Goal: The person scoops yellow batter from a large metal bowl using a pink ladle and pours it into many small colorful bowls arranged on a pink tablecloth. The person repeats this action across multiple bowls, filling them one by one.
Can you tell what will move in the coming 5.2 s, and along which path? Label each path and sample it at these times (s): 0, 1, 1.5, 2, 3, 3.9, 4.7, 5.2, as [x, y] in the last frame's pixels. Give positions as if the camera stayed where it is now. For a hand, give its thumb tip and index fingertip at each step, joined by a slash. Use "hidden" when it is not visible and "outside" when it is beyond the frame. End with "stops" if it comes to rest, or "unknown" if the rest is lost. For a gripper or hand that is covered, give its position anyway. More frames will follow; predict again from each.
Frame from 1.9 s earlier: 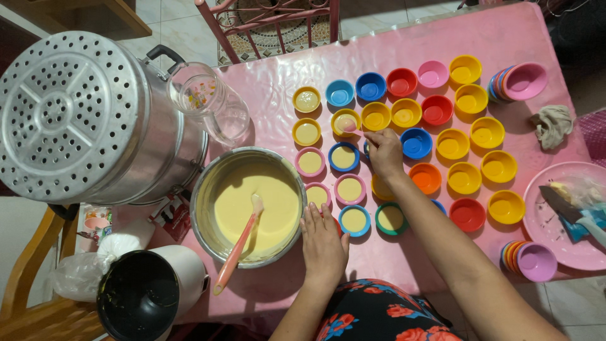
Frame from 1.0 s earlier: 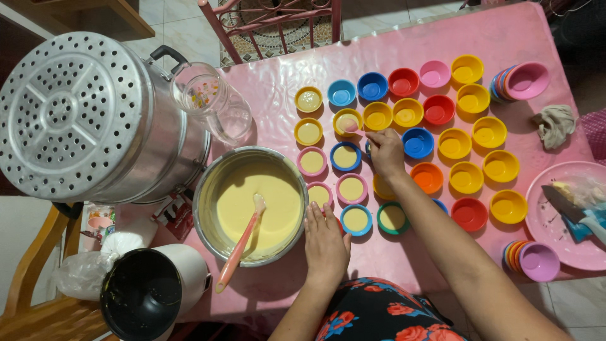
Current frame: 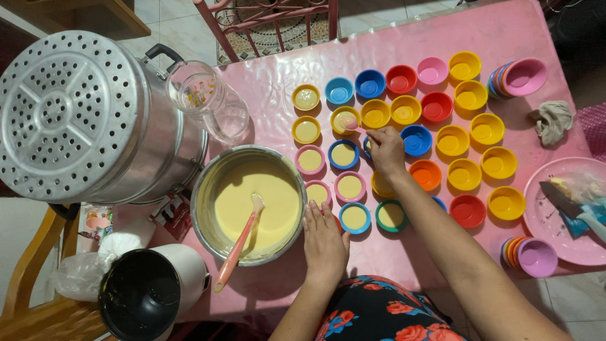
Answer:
small pink ladle: [357, 128] [357, 129] [357, 127] [352, 133] [268, 221] [256, 215] [285, 173] [272, 190]
spatula with coral handle: [240, 243] [240, 243] [240, 243] [240, 243] [233, 245] [226, 237] [252, 240] [258, 237]
left hand: [349, 232]/[323, 203] [350, 233]/[324, 203] [349, 233]/[323, 204] [314, 247]/[290, 225] [225, 277]/[216, 284] [217, 289]/[209, 282] [235, 296]/[226, 285] [243, 289]/[233, 281]
right hand: [371, 137]/[368, 129] [369, 136]/[366, 128] [368, 135]/[362, 132] [360, 145]/[359, 140] [284, 215]/[281, 217] [271, 210]/[267, 207] [301, 177]/[297, 169] [291, 191]/[285, 183]

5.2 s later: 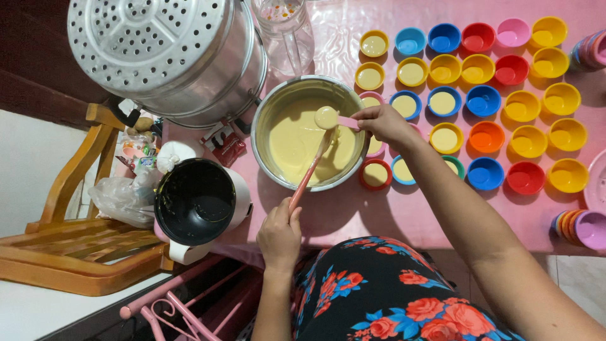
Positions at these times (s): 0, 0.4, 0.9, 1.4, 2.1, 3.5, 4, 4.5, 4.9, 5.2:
small pink ladle: [340, 120] [349, 128] [392, 106] [442, 49] [434, 33] [426, 35] [425, 40] stops
spatula with coral handle: [312, 170] [302, 161] [292, 173] stops
left hand: [300, 209]/[290, 200] [296, 198]/[284, 191] [375, 174]/[359, 147] [444, 109]/[425, 82] [439, 77]/[412, 56] [428, 84]/[402, 71] [428, 85]/[400, 72] [428, 86]/[400, 72] stops
right hand: [360, 123]/[354, 116] [369, 131]/[362, 124] [413, 111]/[404, 104] [460, 56]/[454, 49] [451, 43]/[445, 30] [439, 49]/[434, 38] [435, 50]/[431, 41] stops

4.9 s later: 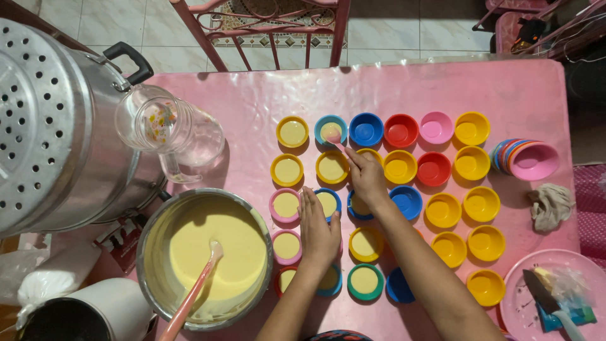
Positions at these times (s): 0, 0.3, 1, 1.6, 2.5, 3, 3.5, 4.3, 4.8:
left hand: [336, 211]/[309, 189] [334, 214]/[307, 191] [345, 223]/[321, 195] [342, 224]/[319, 196] [342, 223]/[318, 195] [341, 222]/[317, 195] [341, 225]/[316, 197] stops

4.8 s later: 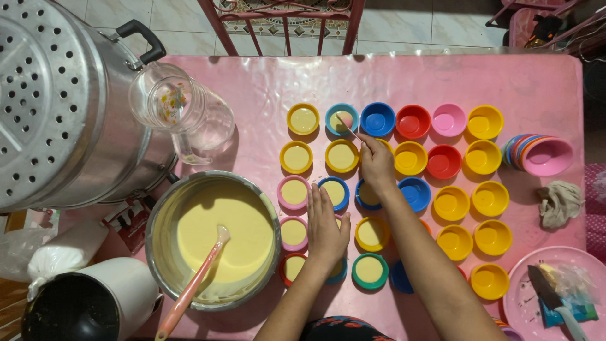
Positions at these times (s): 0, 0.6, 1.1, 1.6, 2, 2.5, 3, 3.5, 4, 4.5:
small pink ladle: [350, 129] [349, 128] [350, 129] [350, 125] [348, 130] [349, 130] [356, 127] [327, 167] [242, 261] [229, 261]
right hand: [365, 143]/[357, 132] [364, 141]/[356, 130] [363, 143]/[355, 133] [368, 139]/[359, 128] [360, 145]/[356, 135] [362, 142]/[355, 132] [364, 143]/[361, 136] [342, 185]/[335, 177] [260, 258]/[256, 253] [244, 253]/[242, 256]

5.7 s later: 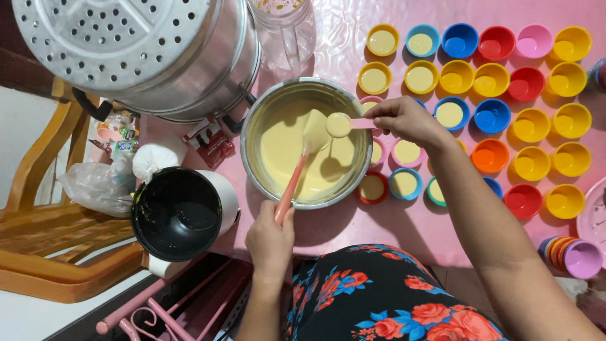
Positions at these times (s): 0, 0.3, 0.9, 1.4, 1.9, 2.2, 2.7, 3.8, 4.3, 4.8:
small pink ladle: [352, 124] [350, 114] [348, 105] [352, 110] [351, 106] [346, 115] [356, 122] [446, 63] [458, 34] [449, 27]
spatula with coral handle: [299, 168] [311, 182] [313, 177] [306, 171] [315, 175] [309, 172] [309, 164] [291, 171] stops
left hand: [292, 211]/[279, 209] [300, 224]/[291, 223] [296, 231]/[287, 229] [296, 222]/[286, 219] [306, 213]/[295, 214] [300, 205]/[288, 205] [296, 200]/[285, 201] [436, 154]/[421, 121] [437, 141]/[421, 113] [430, 145]/[413, 115]
right hand: [376, 123]/[366, 117] [373, 113]/[360, 109] [370, 109]/[358, 103] [373, 112]/[361, 106] [373, 112]/[364, 100] [367, 118]/[357, 107] [379, 125]/[369, 116] [457, 75]/[459, 60] [476, 46]/[472, 35] [472, 39]/[464, 31]

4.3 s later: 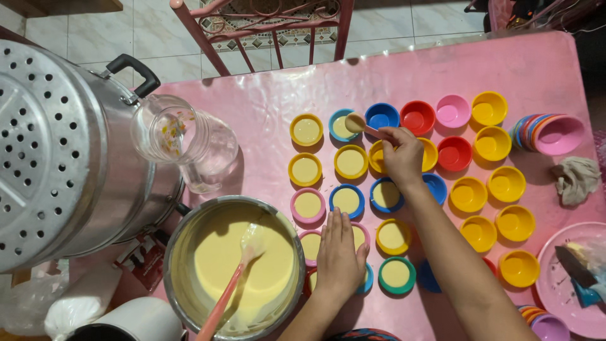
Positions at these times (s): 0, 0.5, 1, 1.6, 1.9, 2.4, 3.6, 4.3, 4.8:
small pink ladle: [366, 129] [356, 124] [355, 125] [355, 135] [353, 135] [356, 132] [355, 132] [354, 132] [355, 126]
left hand: [366, 243]/[345, 213] [360, 249]/[337, 217] [359, 251]/[338, 218] [361, 254]/[340, 223] [361, 255]/[340, 222] [360, 254]/[338, 221] [362, 264]/[344, 228] [363, 273]/[345, 237] [361, 301]/[339, 268]
right hand: [386, 139]/[380, 128] [380, 132]/[371, 127] [374, 134]/[366, 127] [370, 142]/[364, 134] [368, 142]/[362, 135] [370, 141]/[366, 131] [369, 141]/[364, 131] [368, 140]/[363, 130] [363, 144]/[354, 134]

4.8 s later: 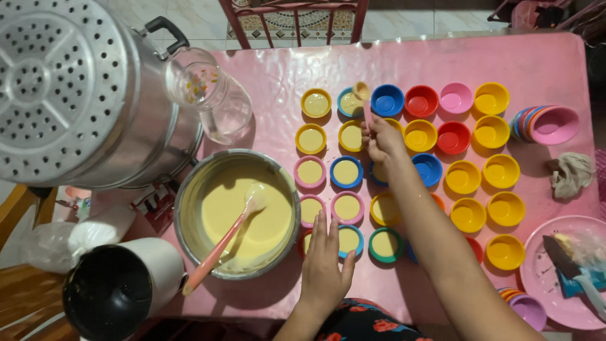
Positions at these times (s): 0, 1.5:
small pink ladle: [365, 104] [255, 243]
left hand: [353, 251]/[336, 219] [211, 274]/[189, 259]
right hand: [372, 122]/[364, 112] [260, 231]/[256, 232]

